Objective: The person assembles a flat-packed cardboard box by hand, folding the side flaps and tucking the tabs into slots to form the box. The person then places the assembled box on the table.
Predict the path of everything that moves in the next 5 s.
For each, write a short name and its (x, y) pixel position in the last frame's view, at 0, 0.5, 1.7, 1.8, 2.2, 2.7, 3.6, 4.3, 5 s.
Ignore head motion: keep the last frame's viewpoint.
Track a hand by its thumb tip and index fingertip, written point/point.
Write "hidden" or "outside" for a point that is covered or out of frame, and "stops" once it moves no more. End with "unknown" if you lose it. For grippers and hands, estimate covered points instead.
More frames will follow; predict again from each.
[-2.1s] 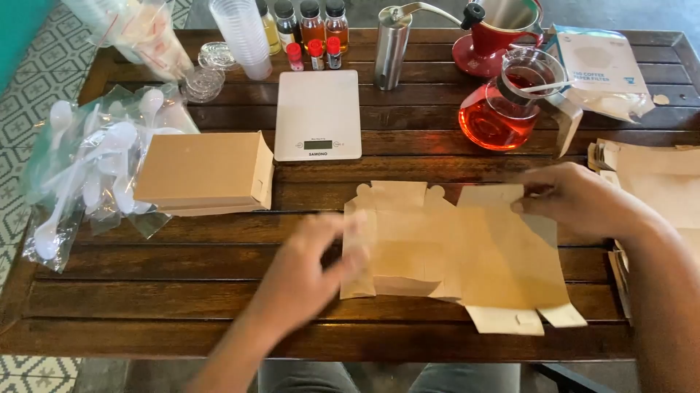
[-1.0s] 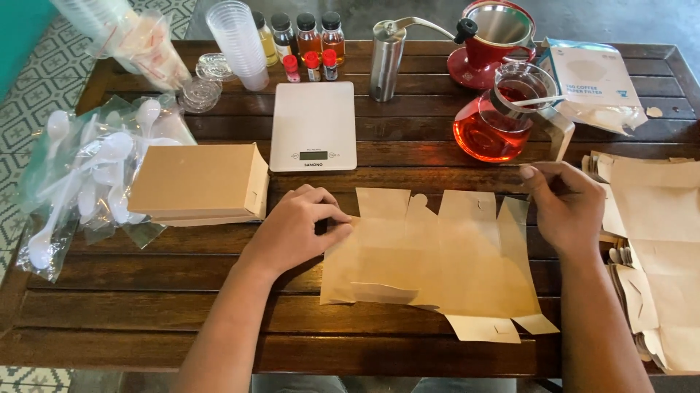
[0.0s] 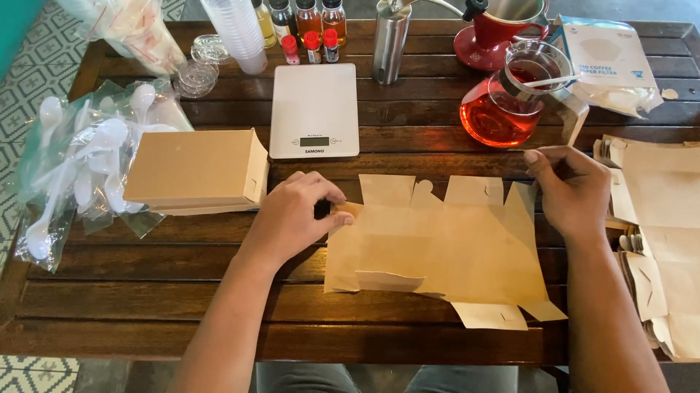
left hand: (350, 218)/(342, 204) (352, 220)/(358, 212) (336, 229)/(362, 210) (351, 221)/(359, 215) (357, 219)/(359, 220) (339, 224)/(360, 211) (347, 237)/(361, 210) (351, 238)/(364, 208) (354, 241)/(363, 202)

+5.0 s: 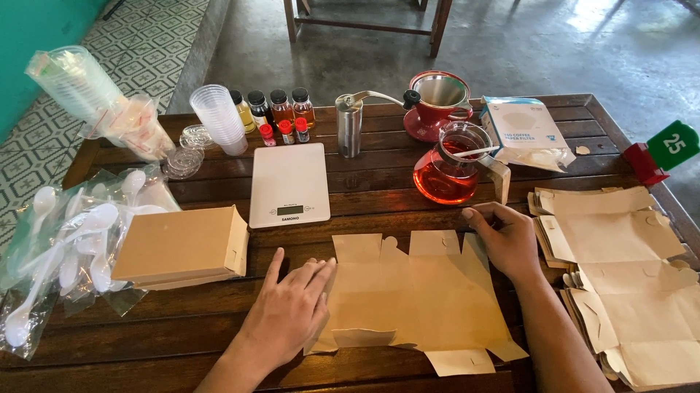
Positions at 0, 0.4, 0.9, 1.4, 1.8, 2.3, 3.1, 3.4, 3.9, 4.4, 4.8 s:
left hand: (328, 299)/(334, 261) (333, 296)/(338, 266) (336, 296)/(336, 260) (326, 286)/(334, 258) (367, 262)/(363, 218) (369, 283)/(367, 240) (347, 308)/(353, 300) (339, 313)/(348, 306) stops
right hand: (466, 212)/(466, 214) (466, 211)/(466, 214) (466, 211)/(467, 216) (467, 210)/(467, 215) (471, 204)/(471, 208) (471, 205)/(472, 207) (472, 202)/(475, 204) (372, 255)/(375, 255) (353, 268)/(360, 267) (366, 266)/(373, 260) (365, 269)/(372, 265)

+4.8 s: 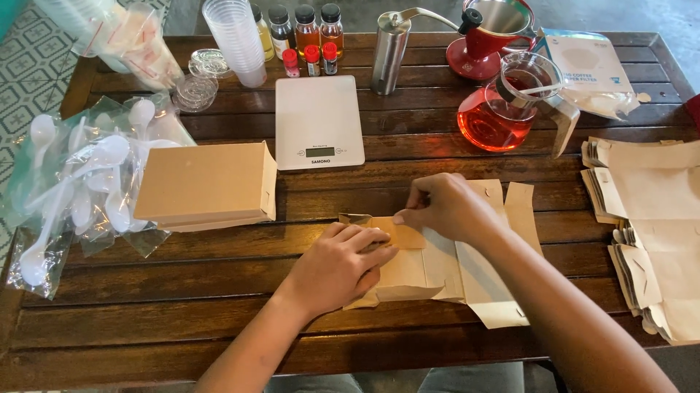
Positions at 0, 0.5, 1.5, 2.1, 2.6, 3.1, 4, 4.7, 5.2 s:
left hand: (378, 263)/(389, 257) (379, 264)/(388, 256) (381, 261)/(378, 263) (380, 261)/(383, 260) (379, 262)/(380, 260) (379, 260)/(381, 258) (379, 262)/(382, 260) (386, 265)/(375, 254) (386, 265)/(375, 271)
right hand: (406, 219)/(413, 215) (420, 214)/(425, 207) (381, 238)/(392, 229) (388, 224)/(398, 218) (418, 217)/(425, 210) (406, 220)/(418, 208) (422, 221)/(433, 213) (436, 237)/(423, 180) (433, 224)/(434, 224)

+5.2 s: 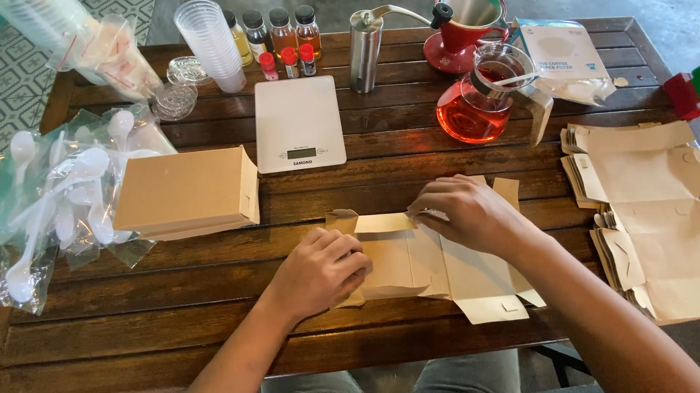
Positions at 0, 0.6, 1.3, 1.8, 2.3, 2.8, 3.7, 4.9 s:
right hand: (415, 218)/(416, 218) (422, 229)/(419, 225) (431, 226)/(422, 227) (424, 229)/(415, 224) (428, 224)/(426, 217) (420, 229)/(411, 223) (427, 227)/(424, 213) (458, 224)/(447, 187)

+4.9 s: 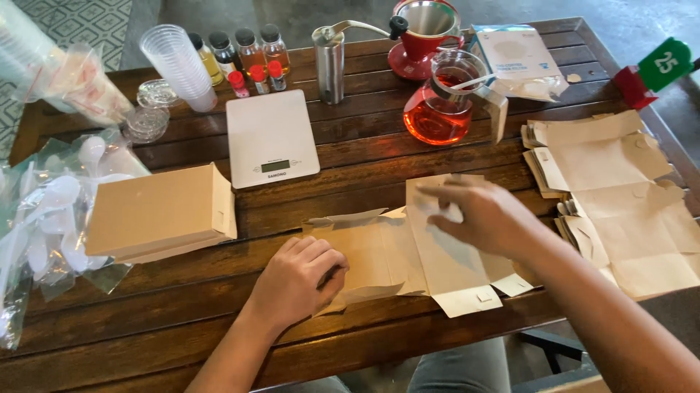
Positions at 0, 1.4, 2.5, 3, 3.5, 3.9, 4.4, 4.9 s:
right hand: (430, 222)/(418, 188) (449, 216)/(449, 201) (440, 219)/(432, 205) (429, 223)/(418, 211) (420, 222)/(409, 210) (464, 217)/(457, 206) (445, 208)/(440, 204) (447, 215)/(437, 204)

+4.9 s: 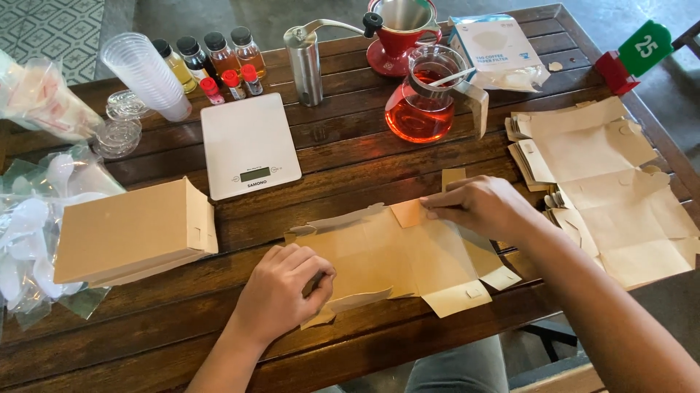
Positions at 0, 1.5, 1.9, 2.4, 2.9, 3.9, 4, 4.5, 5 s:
left hand: (328, 274)/(328, 276) (330, 275)/(329, 278) (329, 276)/(329, 279) (328, 275)/(328, 278) (327, 274)/(328, 278) (330, 275)/(328, 277) (329, 276)/(328, 278) (319, 264)/(308, 242) (308, 256)/(283, 205)
right hand: (432, 214)/(422, 204) (459, 206)/(437, 163) (466, 206)/(447, 204) (452, 209)/(442, 196) (463, 209)/(463, 196) (463, 209)/(464, 195) (462, 209)/(464, 194) (499, 188)/(489, 171) (501, 187)/(486, 175)

